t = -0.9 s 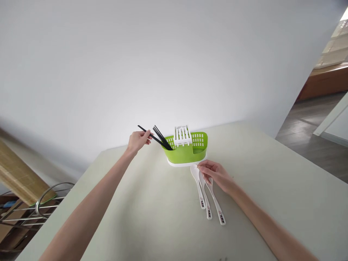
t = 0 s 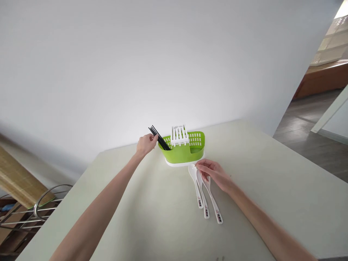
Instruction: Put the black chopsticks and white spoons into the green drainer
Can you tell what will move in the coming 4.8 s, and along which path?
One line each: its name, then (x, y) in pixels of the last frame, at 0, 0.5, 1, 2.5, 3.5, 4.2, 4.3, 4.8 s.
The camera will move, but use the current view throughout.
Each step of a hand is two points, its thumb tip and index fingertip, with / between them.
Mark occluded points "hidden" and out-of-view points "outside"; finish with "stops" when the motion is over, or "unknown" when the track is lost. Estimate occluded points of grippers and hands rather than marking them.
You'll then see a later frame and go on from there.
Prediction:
white plastic spoon: (212, 197) (212, 197) (212, 197) (215, 203) (216, 200) (203, 209) (197, 204) (174, 184)
left hand: (158, 136)/(155, 143) (157, 134)/(153, 137) (164, 156)/(167, 163) (168, 160)/(172, 169) (198, 186)/(197, 194) (203, 193)/(195, 198) (199, 185)/(197, 196) (176, 167)/(180, 173)
right hand: (197, 165)/(197, 169) (199, 164)/(198, 168) (201, 160)/(204, 165) (198, 169)/(203, 174) (202, 160)/(208, 172) (194, 166)/(201, 177) (196, 164)/(201, 175) (200, 160)/(205, 171)

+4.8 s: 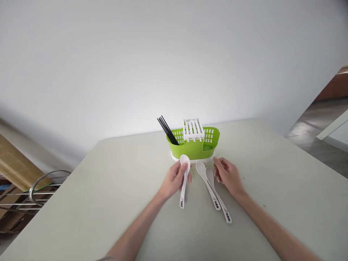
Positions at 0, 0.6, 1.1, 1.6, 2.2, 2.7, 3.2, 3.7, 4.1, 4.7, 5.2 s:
white plastic spoon: (184, 181) (153, 127) (170, 133) stops
white plastic spoon: (217, 195) (217, 195) (217, 195) (217, 195) (217, 195) (217, 195) (217, 195) (218, 199) (211, 198) (210, 205) (188, 193)
left hand: (188, 163)/(190, 169) (144, 117)/(149, 120) (163, 126)/(166, 129) (169, 127)/(166, 136) (159, 130)/(161, 137) (165, 149)/(172, 156) (170, 152)/(175, 160) (170, 152)/(175, 160) (174, 153)/(176, 162) (205, 181)/(196, 186) (201, 174)/(195, 188)
right hand: (214, 158)/(216, 169) (213, 157)/(215, 170) (212, 157)/(213, 169) (210, 158)/(212, 170) (210, 159)/(213, 172) (208, 162)/(210, 164) (206, 166)/(208, 169) (204, 168)/(207, 171) (206, 166)/(208, 171) (203, 167)/(204, 172) (203, 168)/(202, 169)

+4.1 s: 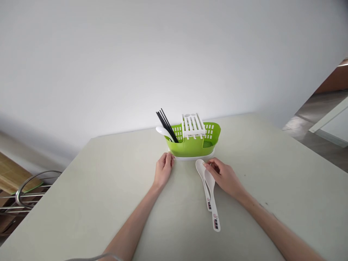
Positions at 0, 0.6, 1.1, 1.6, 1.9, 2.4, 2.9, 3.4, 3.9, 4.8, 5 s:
white plastic spoon: (213, 199) (211, 206) (188, 195) (167, 159) (148, 129) (166, 131) (166, 134) (162, 134) stops
left hand: (171, 152)/(174, 161) (206, 181)/(196, 186) (201, 173)/(195, 189) (160, 147)/(161, 153) (138, 122)/(135, 128) (159, 129)/(157, 128) (162, 135)/(162, 132) (155, 133)/(155, 130) (150, 150)/(148, 145) (158, 157)/(157, 154) (161, 158)/(162, 157)
right hand: (206, 164)/(207, 169) (203, 166)/(204, 170) (203, 167)/(202, 168) (205, 163)/(205, 165) (205, 164)/(205, 167) (205, 165)/(204, 168) (204, 165)/(204, 169) (204, 165)/(204, 169) (207, 161)/(207, 165) (200, 176)/(201, 165) (200, 177)/(200, 173)

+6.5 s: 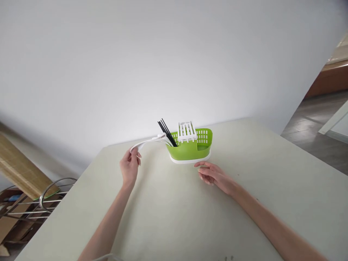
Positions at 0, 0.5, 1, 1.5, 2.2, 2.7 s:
white plastic spoon: (147, 141) (163, 139) (166, 142) (172, 148) stops
left hand: (136, 149)/(140, 153) (151, 142)/(155, 136) (159, 146)/(163, 140) (164, 156)/(162, 144) (166, 174)/(162, 177) (166, 176)/(165, 180)

